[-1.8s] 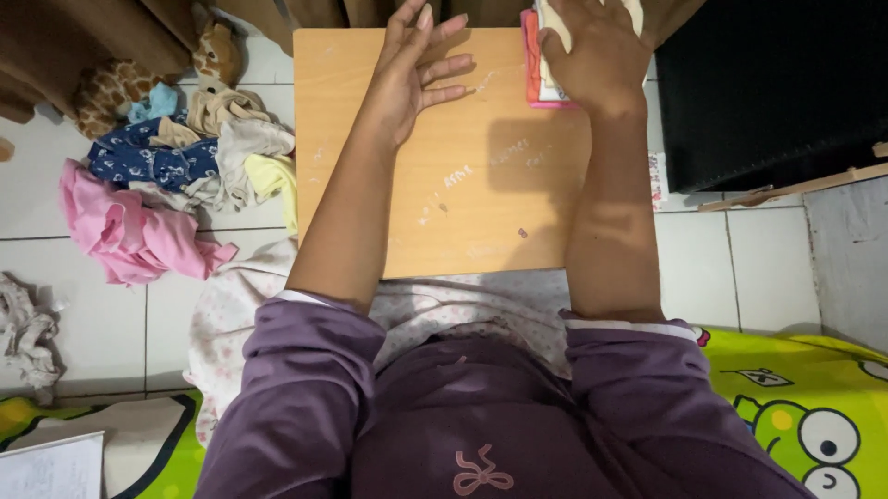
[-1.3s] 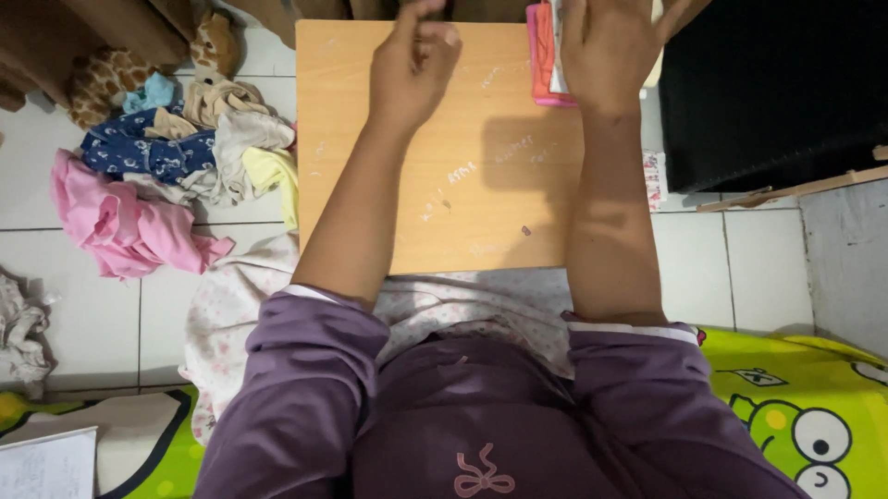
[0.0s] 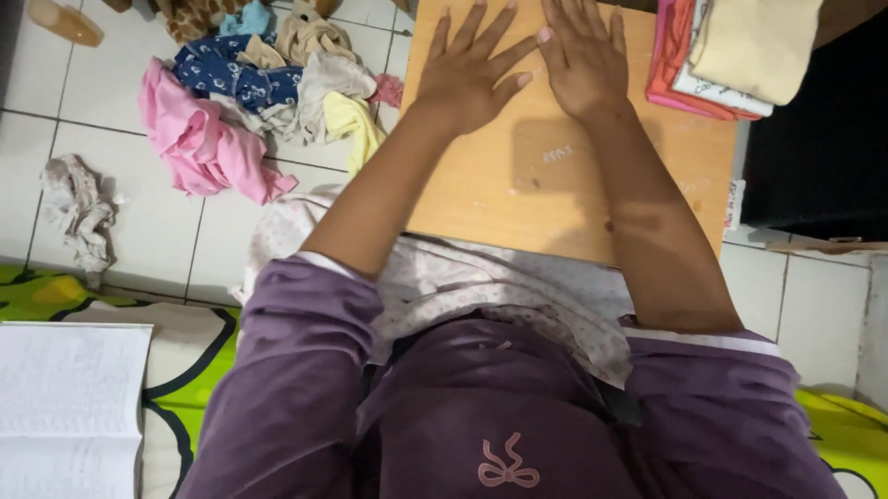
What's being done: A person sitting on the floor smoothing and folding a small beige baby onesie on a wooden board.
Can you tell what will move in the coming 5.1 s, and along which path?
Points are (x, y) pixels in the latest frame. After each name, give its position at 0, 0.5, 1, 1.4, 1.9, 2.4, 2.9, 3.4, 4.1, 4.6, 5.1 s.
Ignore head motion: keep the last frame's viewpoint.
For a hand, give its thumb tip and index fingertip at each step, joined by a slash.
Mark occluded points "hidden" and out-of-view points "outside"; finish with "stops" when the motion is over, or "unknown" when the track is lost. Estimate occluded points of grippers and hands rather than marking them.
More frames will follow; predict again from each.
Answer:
beige baby onesie: (308, 37) (308, 37) (308, 37) (308, 37) (316, 61) (318, 39) (597, 1) (585, 12) (582, 23) outside (618, 27)
navy patterned garment: (236, 75) (236, 75) (236, 75) (272, 103) (297, 106) stops
left hand: (531, 75)/(539, 33) (325, 94)/(313, 79) (260, 128)/(265, 84) (339, 151)/(332, 158) (318, 126)/(294, 100) (293, 15)/(272, 21) outside (555, 1)/outside outside outside (549, 44)/(560, 10)
right hand: (543, 27)/outside (538, 35)/outside (542, 33)/outside (539, 30)/outside (542, 32)/outside (545, 40)/outside (570, 37)/outside outside outside/(625, 18) (580, 19)/outside outside

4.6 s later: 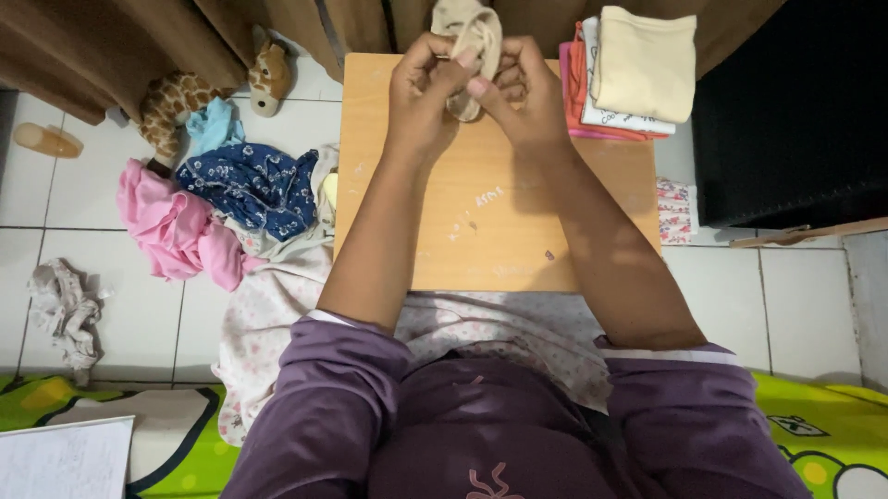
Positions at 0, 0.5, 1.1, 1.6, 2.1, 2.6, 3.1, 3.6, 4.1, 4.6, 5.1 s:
beige baby onesie: (469, 44) (511, 81) (495, 83) (495, 89) (477, 88) (499, 90) (494, 96) (469, 77) (483, 76) (494, 75) (475, 75)
left hand: (470, 58)/(459, 68) (459, 102)/(462, 73) (470, 99)/(482, 66) (473, 85)/(465, 45) (436, 55)/(457, 51) (472, 74)/(477, 55) (462, 73)/(486, 72) (441, 40)/(475, 29) (459, 88)/(454, 51) (474, 60)/(445, 29) (414, 41)/(408, 17)
right hand: (470, 82)/(486, 56) (568, 32)/(576, 33) (532, 51)/(526, 40) (526, 54)/(520, 25) (489, 80)/(502, 50) (544, 53)/(526, 42) (536, 47)/(502, 38) (526, 59)/(512, 50) (558, 25)/(562, 40) (509, 62)/(524, 44) (494, 89)/(488, 58)

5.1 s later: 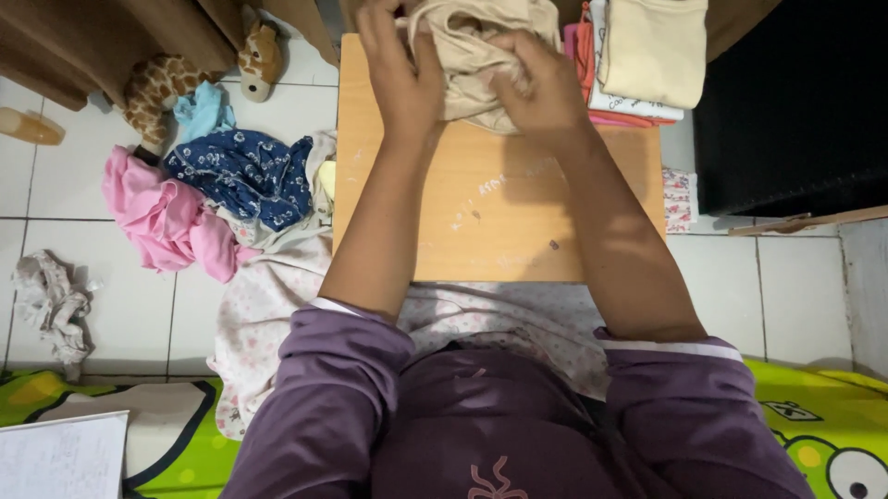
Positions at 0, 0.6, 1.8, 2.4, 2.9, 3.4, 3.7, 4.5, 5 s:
beige baby onesie: (479, 58) (481, 54) (495, 66) (488, 65) (498, 69) (490, 64) (486, 72) (466, 46) (477, 49)
left hand: (414, 23)/outside (451, 34)/(438, 68) (478, 44)/(491, 21) (468, 72)/(473, 43) (492, 60)/(506, 38) (485, 73)/(475, 50) (462, 68)/(469, 25) (438, 48)/(446, 24) (484, 42)/(485, 27)
right hand: (496, 75)/(490, 42) (465, 100)/(497, 74) (542, 37)/(541, 15) (512, 39)/(526, 24) (537, 21)/(536, 11) (514, 70)/(507, 28) (485, 62)/(511, 18) (521, 27)/outside (522, 27)/(524, 33)

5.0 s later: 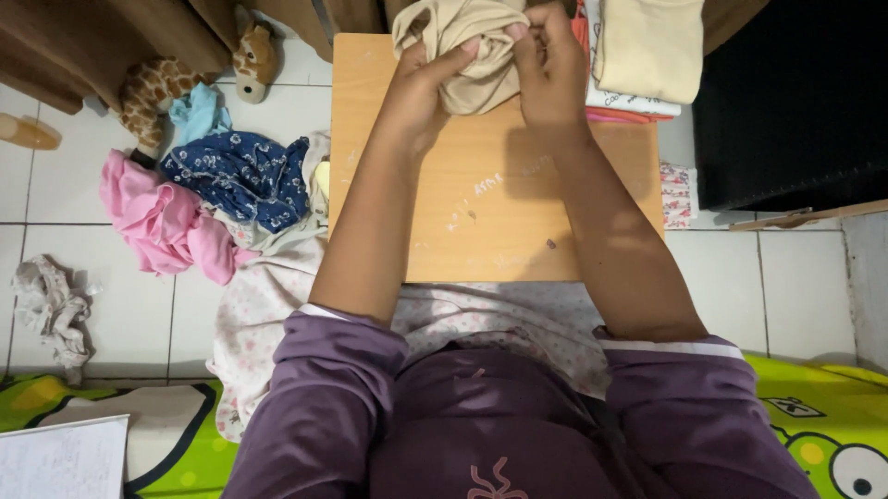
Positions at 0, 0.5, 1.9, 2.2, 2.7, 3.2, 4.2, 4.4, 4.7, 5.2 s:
beige baby onesie: (469, 50) (474, 51) (475, 55) (487, 51) (467, 83) (447, 127) (470, 141) (475, 134) (489, 43) (472, 47)
left hand: (476, 43)/(477, 26) (484, 52)/(480, 18) (441, 15)/outside (401, 9)/outside (440, 30)/(422, 41) (430, 52)/(434, 15) (462, 58)/(464, 9) (447, 58)/(446, 10) (436, 55)/(466, 35) (496, 72)/(470, 52)
right hand: (514, 26)/(517, 32) (535, 18)/(529, 13) (526, 36)/(518, 35) (614, 10)/outside (484, 73)/(493, 5) (440, 129)/(449, 143) (490, 103)/(462, 46) (500, 57)/(508, 35) (509, 70)/(501, 43) (488, 73)/(489, 11)

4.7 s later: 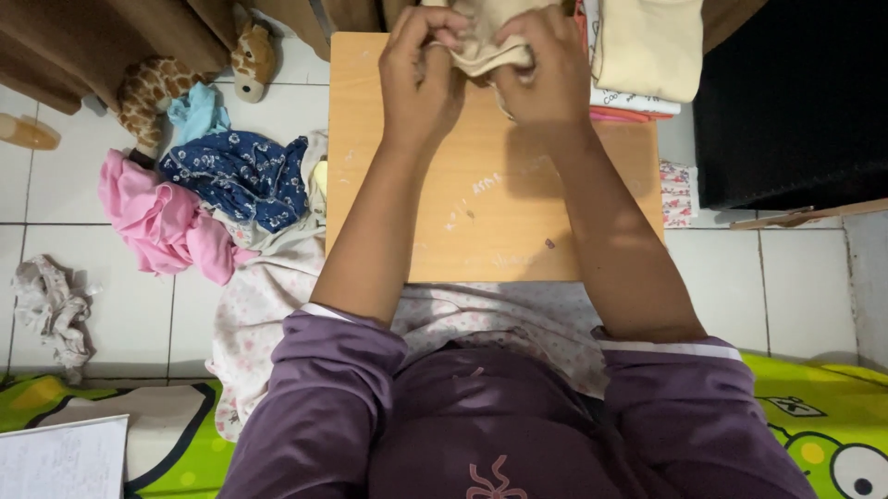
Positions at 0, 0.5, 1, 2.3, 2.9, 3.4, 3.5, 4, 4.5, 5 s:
beige baby onesie: (488, 39) (472, 42) (478, 46) (489, 66) (491, 66) (491, 69) (491, 71) (491, 60) (484, 58) (482, 53)
left hand: (435, 50)/(465, 30) (495, 68)/(469, 47) (442, 22)/(442, 42) (467, 45)/(471, 48) (456, 64)/(473, 44) (464, 44)/(480, 16) (477, 48)/(476, 13) (478, 51)/(470, 13) (474, 58)/(475, 15) (449, 61)/(442, 17)
right hand: (509, 66)/(500, 39) (487, 69)/(489, 6) (488, 55)/(490, 44) (521, 16)/(513, 20) (523, 38)/(515, 13) (512, 26)/(529, 10) (534, 44)/(519, 29) (524, 17)/(523, 37) (509, 45)/(515, 47) (549, 29)/(560, 30)

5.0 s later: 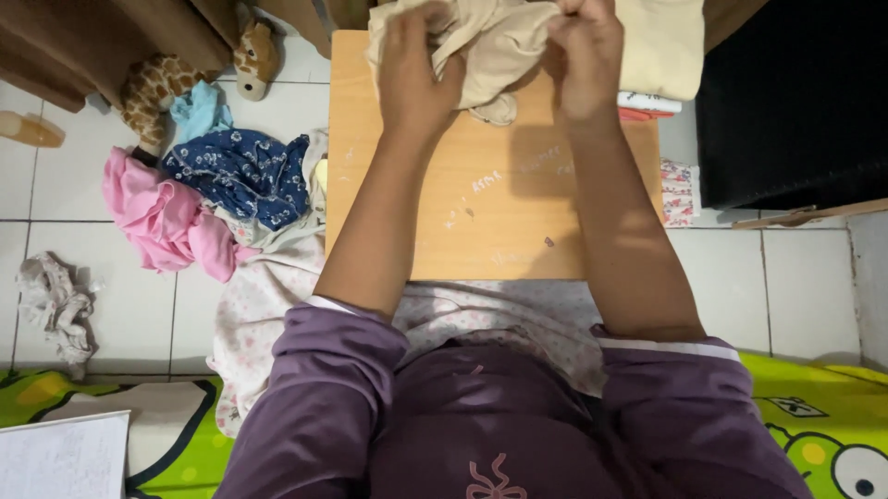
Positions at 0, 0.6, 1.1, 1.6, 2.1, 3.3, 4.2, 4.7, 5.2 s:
left hand: (449, 58)/(443, 14) (453, 56)/(454, 35) (477, 56)/(488, 26) (474, 47)/(479, 19) (447, 50)/(459, 28) (452, 23)/(456, 28) (466, 49)/(490, 45) (450, 33)/(470, 36) (457, 52)/outside
right hand: (550, 26)/(561, 26) (502, 53)/(501, 58) (533, 11)/outside (507, 38)/(510, 35) (554, 7)/outside (522, 30)/outside (528, 23)/(545, 15) (496, 47)/(501, 38) (506, 31)/(506, 35)

